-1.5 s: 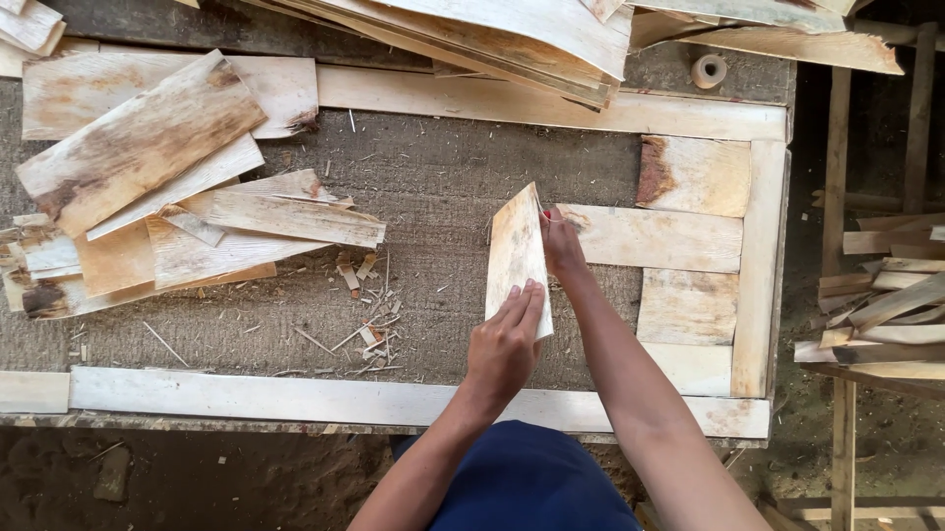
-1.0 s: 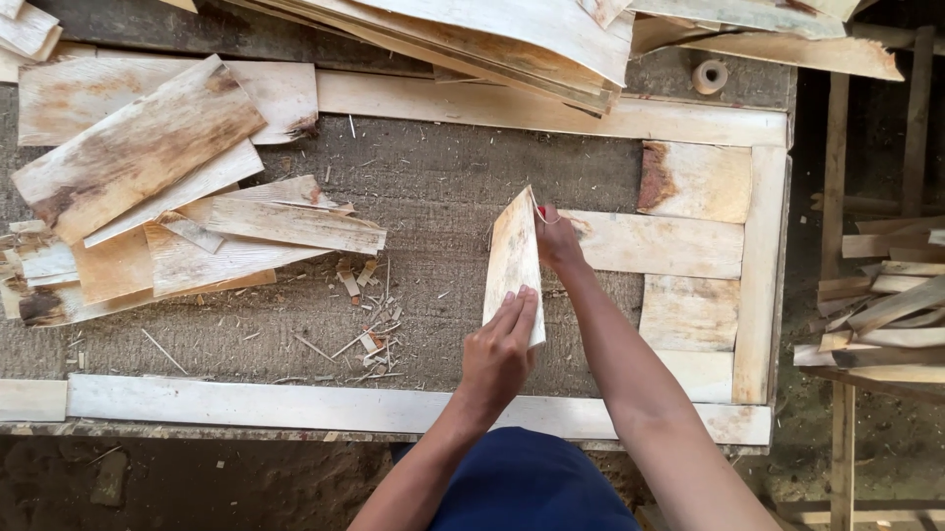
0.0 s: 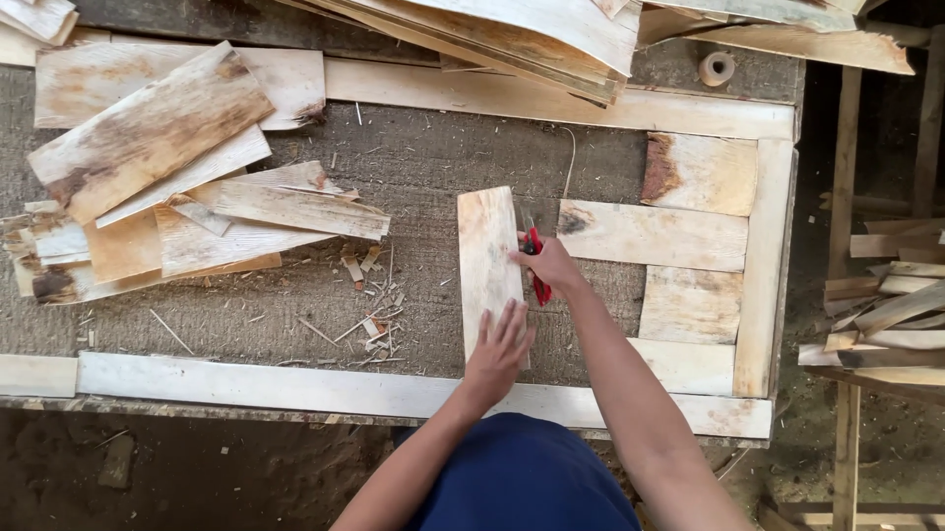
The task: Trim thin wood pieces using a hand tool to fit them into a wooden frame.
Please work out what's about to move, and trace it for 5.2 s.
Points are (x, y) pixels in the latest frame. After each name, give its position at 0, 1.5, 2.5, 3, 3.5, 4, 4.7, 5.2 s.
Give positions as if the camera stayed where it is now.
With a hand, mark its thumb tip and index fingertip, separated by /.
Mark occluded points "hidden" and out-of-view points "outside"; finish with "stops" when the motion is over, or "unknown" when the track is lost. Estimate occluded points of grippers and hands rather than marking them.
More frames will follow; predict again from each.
red utility knife: (536, 263) (540, 132) (525, 236) (519, 236) (520, 232) (516, 232) (515, 253) (518, 264)
long thin wood sliver: (570, 159) (505, 103) hidden hidden hidden hidden hidden hidden
left hand: (498, 358)/(534, 327) (498, 334)/(500, 282) (501, 323)/(493, 272) stops
right hand: (511, 258)/(517, 242) (504, 97)/(507, 105) (507, 226)/(518, 239) (502, 223)/(513, 239) (509, 215)/(518, 228) (498, 231)/(508, 242) (497, 252)/(510, 258) (499, 264)/(508, 272)

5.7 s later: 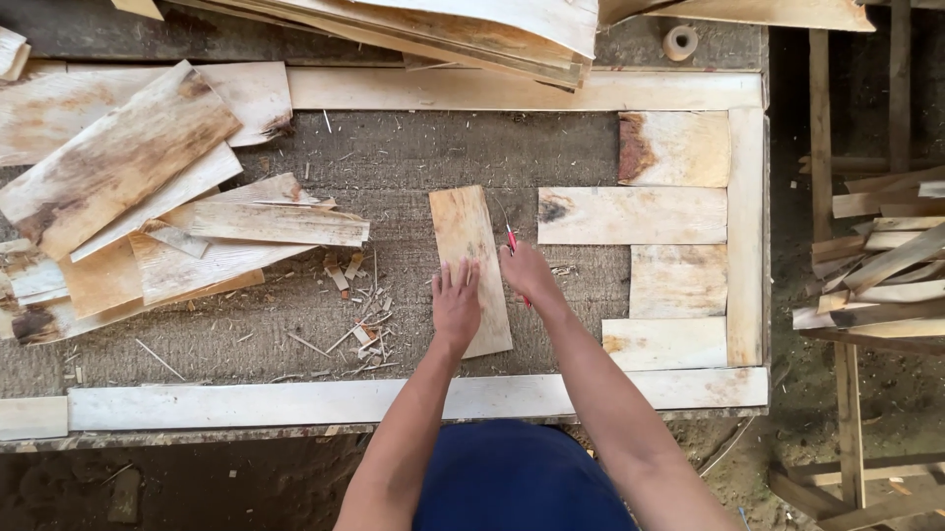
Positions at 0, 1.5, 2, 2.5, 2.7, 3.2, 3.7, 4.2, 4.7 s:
thin rectangular wood veneer piece: (471, 271) (471, 268) (472, 269) (474, 268) (474, 266) (472, 264) (470, 264) (476, 256) (478, 253)
red utility knife: (514, 249) (500, 242) (504, 258) (508, 272) (508, 279) (513, 295) (523, 316) (511, 248) (526, 229)
right hand: (495, 253)/(502, 268) (482, 251)/(492, 261) (486, 268)/(496, 277) (495, 280)/(506, 287) (494, 288)/(505, 296) (500, 304)/(509, 312) (508, 323)/(518, 334) (500, 250)/(512, 258) (511, 238)/(520, 251)

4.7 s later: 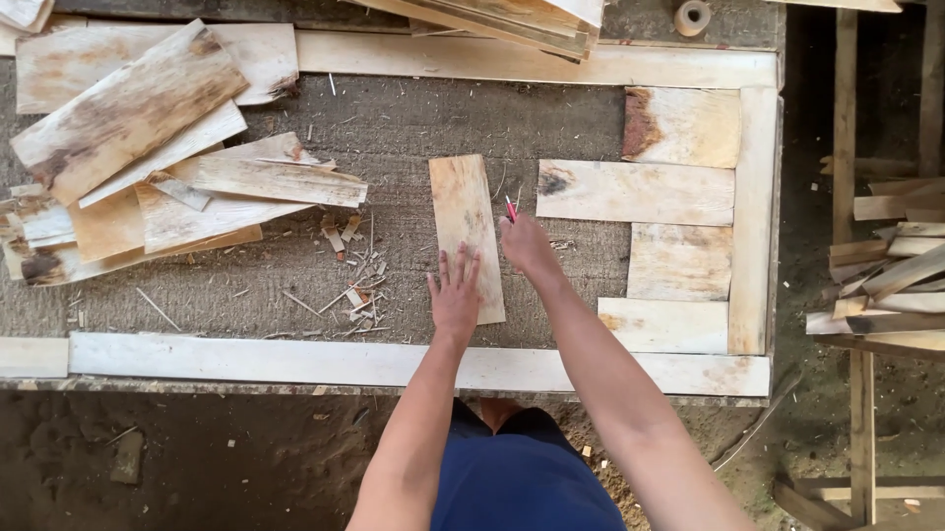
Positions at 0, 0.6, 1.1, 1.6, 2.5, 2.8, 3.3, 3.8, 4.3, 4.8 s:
red utility knife: (512, 217) (494, 184) (496, 202) (498, 224) (507, 269) (508, 284) (509, 295) (513, 310) (515, 333) (536, 313)
left hand: (479, 300)/(477, 254) (480, 296)/(477, 251) (481, 298)/(479, 253) (482, 298)/(480, 252) (482, 299)/(482, 251) (479, 298)/(481, 253) (477, 291)/(479, 246) (479, 287)/(480, 240) (482, 289)/(478, 241) (485, 276)/(482, 239)
right hand: (496, 224)/(507, 239) (479, 190)/(493, 203) (481, 214)/(492, 225) (481, 236)/(491, 249) (494, 277)/(506, 285) (492, 294)/(502, 304) (491, 304)/(504, 314) (493, 317)/(504, 327) (498, 336)/(511, 346) (523, 308)/(525, 328)

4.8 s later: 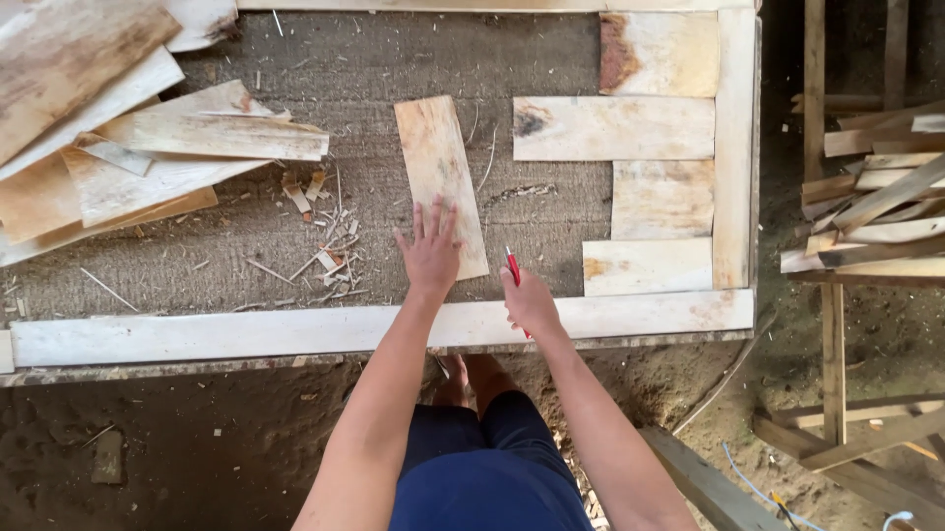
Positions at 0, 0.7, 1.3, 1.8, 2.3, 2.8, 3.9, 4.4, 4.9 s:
thin rectangular wood veneer piece: (442, 189) (445, 210) (445, 211) (447, 211) (446, 211) (447, 213) (443, 205) stops
red utility knife: (515, 276) (488, 175) (470, 152) (467, 155) (473, 170) (473, 179) (479, 213) (479, 218) (485, 235)
left hand: (460, 242)/(455, 204) (451, 204)/(455, 177) (455, 210)/(457, 182) (454, 215)/(460, 185) (452, 214)/(459, 184) (452, 213)/(460, 183) (451, 203)/(456, 177) stops
right hand: (501, 271)/(505, 292) (470, 176)/(480, 196) (458, 161)/(474, 171) (446, 169)/(462, 182) (452, 182)/(464, 196) (454, 192)/(466, 205) (457, 218)/(473, 228) (460, 222)/(476, 231) (470, 235)/(483, 246)

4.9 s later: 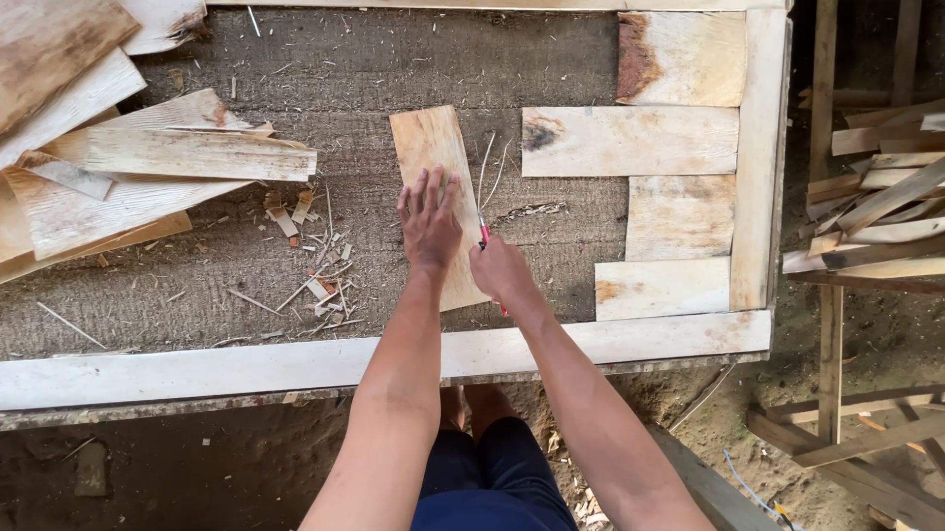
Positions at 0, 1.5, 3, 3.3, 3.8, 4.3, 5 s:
thin rectangular wood veneer piece: (440, 208) (437, 188) (444, 198) stops
red utility knife: (489, 248) (472, 165) (491, 243) (495, 261) (498, 283) (516, 308) (492, 218)
left hand: (447, 205)/(456, 179) (450, 206)/(450, 169) (469, 257)/(459, 200) (463, 257)/(458, 201) (468, 257)/(457, 198) (467, 253)/(459, 208) (464, 264)/(455, 210)
right hand: (474, 249)/(486, 257) (448, 172)/(466, 186) (471, 236)/(480, 247) (475, 252)/(485, 259) (477, 274)/(489, 280) (495, 299)/(501, 312) (476, 227)/(488, 239)

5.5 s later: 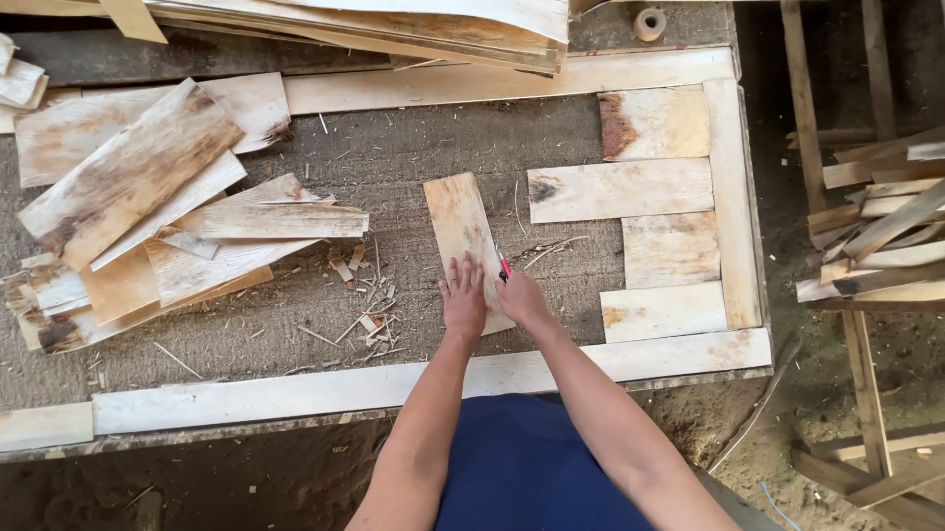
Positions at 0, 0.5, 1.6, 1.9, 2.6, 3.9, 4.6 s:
thin rectangular wood veneer piece: (468, 254) (468, 254) (464, 253) (465, 249) (467, 241) (467, 235) (466, 251)
red utility knife: (506, 274) (523, 284) (509, 291) (512, 298) (517, 312) (529, 343) (566, 349)
left hand: (490, 311)/(479, 264) (488, 311)/(480, 264) (489, 311)/(481, 265) (489, 306)/(481, 260) (488, 298)/(479, 252) (488, 292)/(478, 247) (489, 303)/(439, 279)
right hand: (493, 282)/(506, 290) (507, 295)/(519, 304) (494, 304)/(506, 308) (501, 307)/(512, 311) (507, 320)/(520, 323) (519, 350)/(530, 355) (550, 350)/(555, 360)

